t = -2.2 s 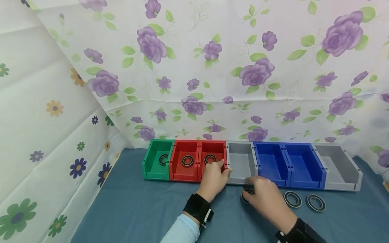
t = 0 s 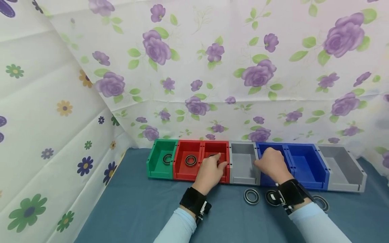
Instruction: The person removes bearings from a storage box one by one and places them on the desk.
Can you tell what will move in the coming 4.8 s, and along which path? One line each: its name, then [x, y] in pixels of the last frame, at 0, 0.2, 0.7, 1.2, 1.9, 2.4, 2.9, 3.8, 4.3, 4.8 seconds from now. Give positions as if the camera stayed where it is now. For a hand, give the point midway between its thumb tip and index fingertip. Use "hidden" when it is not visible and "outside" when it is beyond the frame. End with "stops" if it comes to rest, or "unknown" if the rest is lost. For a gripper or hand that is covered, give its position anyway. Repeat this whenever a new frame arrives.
black and silver ball bearing: [213, 159] [214, 159] [215, 159] [215, 159] [216, 159] [218, 158] [214, 163] [230, 189] [232, 195] [232, 196]
left hand: [222, 157] [220, 157] [219, 160] [220, 163] [219, 165] [218, 157] [216, 161] [233, 186] [234, 194] [234, 195]

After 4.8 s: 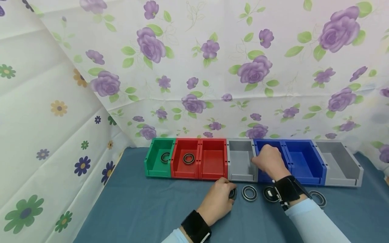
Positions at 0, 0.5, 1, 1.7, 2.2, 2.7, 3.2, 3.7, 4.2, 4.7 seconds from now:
black and silver ball bearing: [188, 159] [188, 159] [188, 159] [188, 159] hidden hidden hidden hidden [186, 148] [194, 150]
left hand: [232, 192] [232, 193] [214, 163] [189, 148] [192, 150] [193, 155] [193, 157] [191, 158] [189, 147] [198, 146]

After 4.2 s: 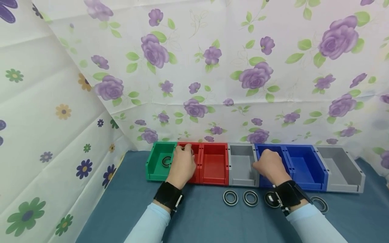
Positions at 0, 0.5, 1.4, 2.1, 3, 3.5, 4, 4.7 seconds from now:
black and silver ball bearing: [187, 151] [196, 154] [203, 176] [209, 192] [209, 197] stops
left hand: [191, 151] [199, 150] [208, 174] [212, 191] [211, 196] [210, 195] [195, 170] [165, 154]

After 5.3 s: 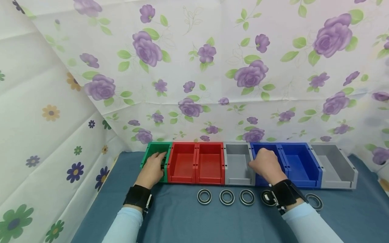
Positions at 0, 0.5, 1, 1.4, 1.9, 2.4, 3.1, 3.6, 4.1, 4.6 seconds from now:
black and silver ball bearing: [163, 163] [163, 164] [163, 163] [162, 163] [158, 160] [155, 151] [171, 163] [178, 176] [183, 190] hidden
left hand: [163, 159] [163, 161] [163, 161] [163, 162] [160, 156] [159, 147] [174, 160] [182, 175] [186, 187] unknown

